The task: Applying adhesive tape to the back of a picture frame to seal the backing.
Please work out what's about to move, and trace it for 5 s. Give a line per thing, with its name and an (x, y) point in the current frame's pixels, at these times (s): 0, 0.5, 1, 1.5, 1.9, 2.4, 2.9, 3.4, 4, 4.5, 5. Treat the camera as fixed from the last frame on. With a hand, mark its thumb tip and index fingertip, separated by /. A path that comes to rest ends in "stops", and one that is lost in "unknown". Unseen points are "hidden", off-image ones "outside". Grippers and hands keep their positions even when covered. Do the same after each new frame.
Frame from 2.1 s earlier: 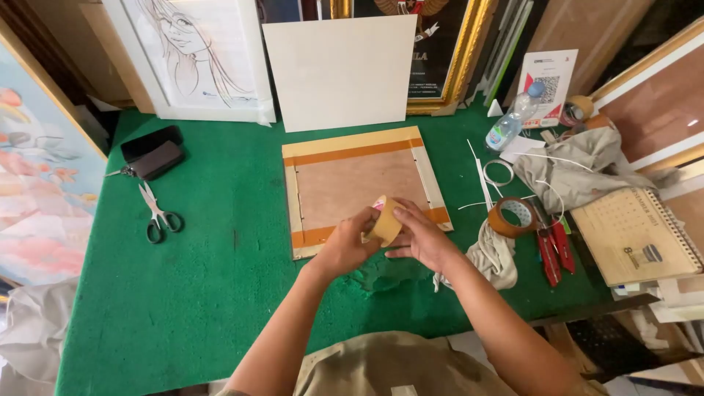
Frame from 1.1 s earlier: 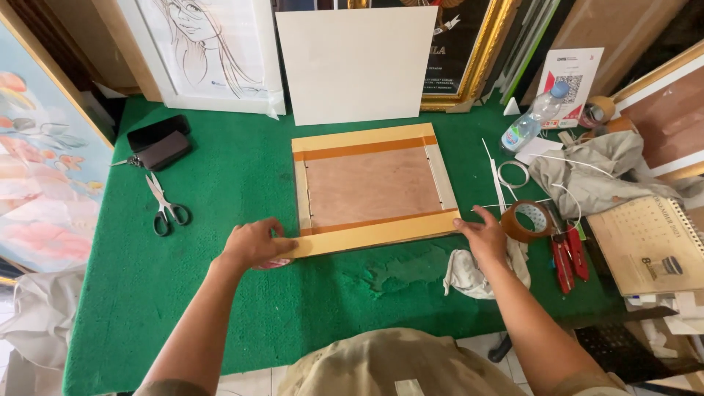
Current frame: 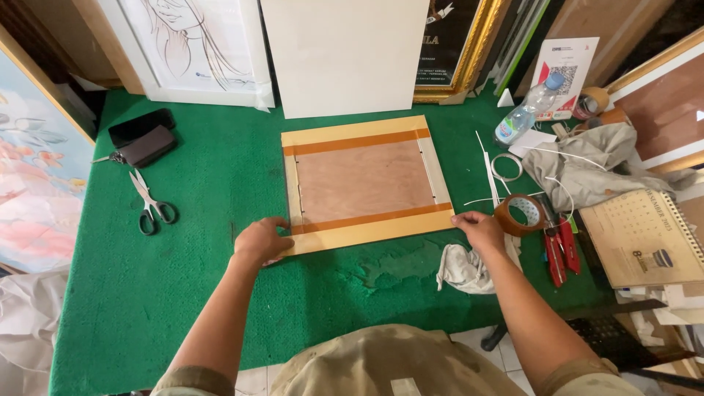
tan tape roll with pink core: (271, 256) (272, 259) (272, 259) (271, 257) (272, 257) (272, 256) (261, 252) (259, 251) stops
small white rag: (468, 268) (468, 268) (468, 268) (468, 268) (468, 268) (468, 268) (464, 268) (438, 243) (318, 249) (357, 249) (413, 244)
left hand: (295, 246)/(291, 232) (295, 245)/(289, 232) (295, 245)/(290, 233) (293, 244)/(289, 232) (292, 242)/(288, 231) (292, 242)/(289, 231) (288, 240)/(288, 231) (288, 237)/(287, 231) (284, 233)/(286, 225) stops
right hand: (450, 220)/(456, 221) (451, 222)/(457, 222) (450, 222)/(456, 222) (451, 222)/(457, 221) (450, 223)/(457, 221) (453, 223)/(464, 216) (449, 240)/(462, 240) (473, 221)/(469, 225) (324, 262)/(305, 240) (393, 247)/(394, 221) (435, 237)/(439, 214)

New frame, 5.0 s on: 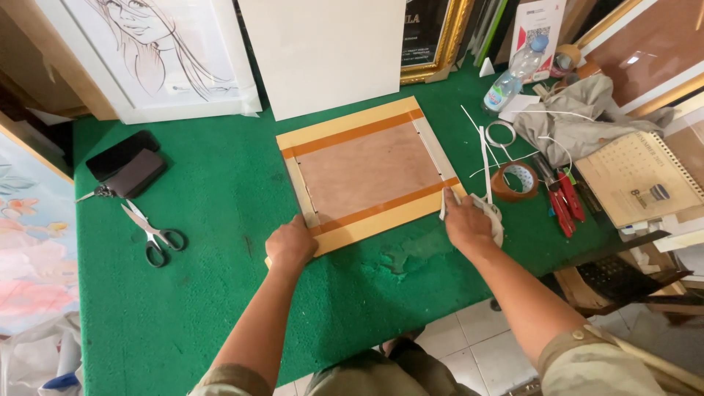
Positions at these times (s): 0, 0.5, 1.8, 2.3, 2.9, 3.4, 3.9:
small white rag: (484, 220) (483, 222) (397, 241) (395, 242) (388, 244) (434, 229) (451, 231)
left hand: (302, 237)/(301, 230) (310, 240)/(304, 230) (307, 231)/(305, 233) (307, 230)/(305, 233) (310, 238)/(307, 228) (299, 239)/(308, 228) (409, 240)/(399, 210)
right hand: (451, 214)/(450, 191) (452, 221)/(452, 196) (342, 256)/(324, 239) (341, 256)/(325, 239) (333, 252)/(325, 240) (410, 234)/(396, 210) (424, 232)/(415, 206)

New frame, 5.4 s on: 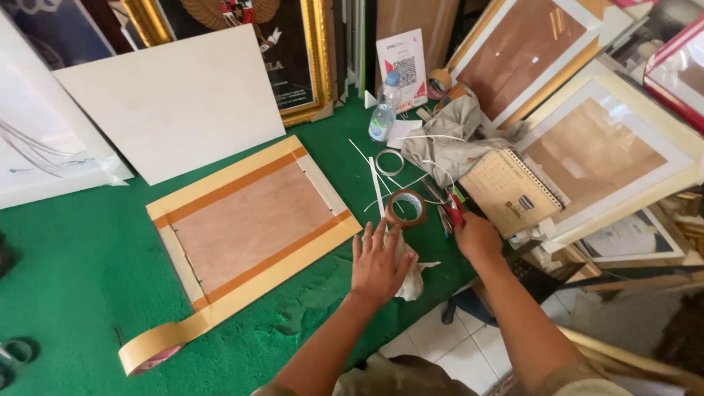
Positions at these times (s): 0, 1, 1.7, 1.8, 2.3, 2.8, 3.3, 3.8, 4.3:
tan tape roll with pink core: (151, 350) (172, 346) (169, 352) (174, 351) (167, 354) (169, 356) (172, 351) (178, 348) (145, 363)
red utility knife: (454, 215) (188, 342) (186, 345) (193, 357) (192, 351) (182, 348) (181, 347) (194, 364) (181, 345)
left hand: (413, 253)/(398, 225) (189, 308)/(202, 298) (185, 308)/(186, 297) (187, 310)/(186, 295) (181, 316)/(187, 304) (179, 314)/(186, 305) (184, 310)/(189, 303) (188, 311)/(187, 297) (178, 323)/(166, 312)
right hand: (455, 226)/(462, 221) (197, 348)/(214, 345) (200, 347)/(218, 343) (204, 357)/(223, 357) (204, 350)/(223, 343) (195, 347)/(215, 337) (196, 344)/(215, 338) (209, 362)/(228, 361) (201, 336)/(217, 324)

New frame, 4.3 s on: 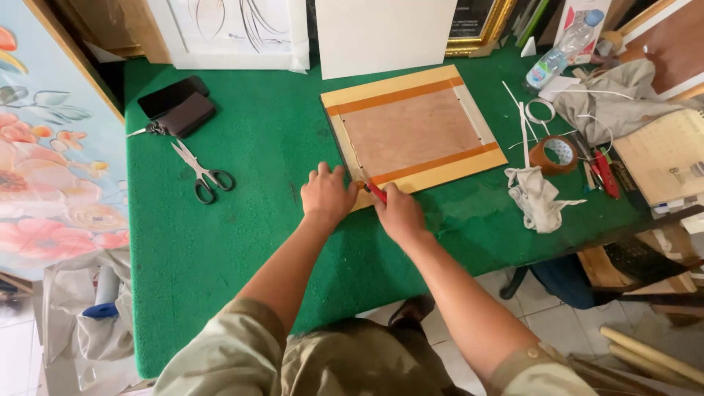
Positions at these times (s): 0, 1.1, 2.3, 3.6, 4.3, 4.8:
wooden picture frame: (409, 134) (409, 134) (428, 132) (459, 129) (422, 155) (415, 148)
tan tape roll with pink core: (333, 206) (432, 194) (560, 186) stops
red utility knife: (377, 194) (483, 184) (589, 172) stops
left hand: (355, 186)/(341, 177) (443, 210)/(433, 172) (396, 133)/(366, 110) (426, 169)/(434, 196) (367, 169)/(362, 194) (389, 220)/(368, 194)
right hand: (376, 200)/(382, 198) (468, 192)/(476, 190) (467, 127)/(465, 110) (530, 161)/(516, 170) (486, 160)/(481, 166) (480, 193)/(483, 169)

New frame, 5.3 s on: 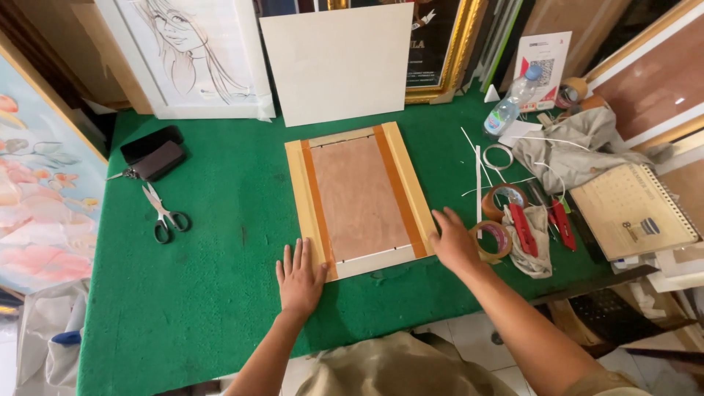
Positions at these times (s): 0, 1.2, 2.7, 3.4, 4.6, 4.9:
brown tape roll: (504, 201) (436, 218) (387, 232) (339, 244) (291, 262) (288, 264)
left hand: (325, 265)/(308, 240) (443, 242)/(440, 225) (400, 254)/(384, 226) (344, 256)/(345, 228) (310, 273)/(299, 255) (307, 277)/(294, 248)
right hand: (431, 235)/(434, 213) (471, 201)/(476, 209) (401, 219)/(402, 219) (394, 214)/(396, 215) (417, 225)/(419, 223) (418, 238)/(423, 234)

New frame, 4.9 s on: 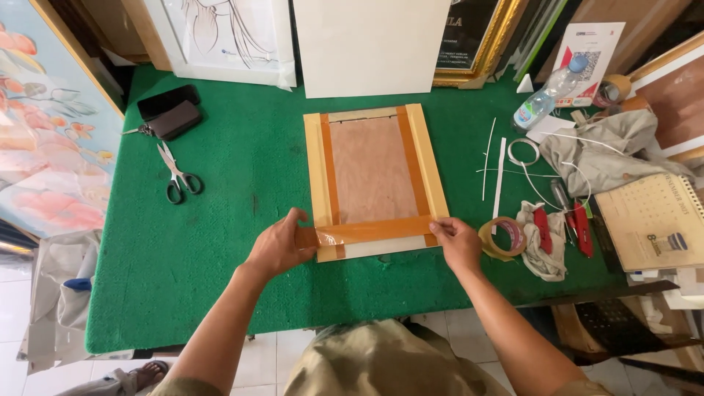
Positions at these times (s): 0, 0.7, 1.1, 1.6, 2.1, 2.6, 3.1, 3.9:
brown tape roll: (295, 239) (309, 244) (311, 246) stops
small white rag: (544, 243) (544, 243) (544, 243) (544, 243) (544, 243) (544, 243) (541, 245) (550, 206)
left hand: (314, 253)/(304, 223) (322, 249)/(319, 236) stops
right hand: (429, 226)/(435, 223) (431, 230)/(440, 231) (432, 232)/(440, 232) (437, 237)/(446, 219) (426, 223)/(446, 219) (541, 240)/(550, 232) (550, 261)/(549, 262) (632, 195)/(613, 191)

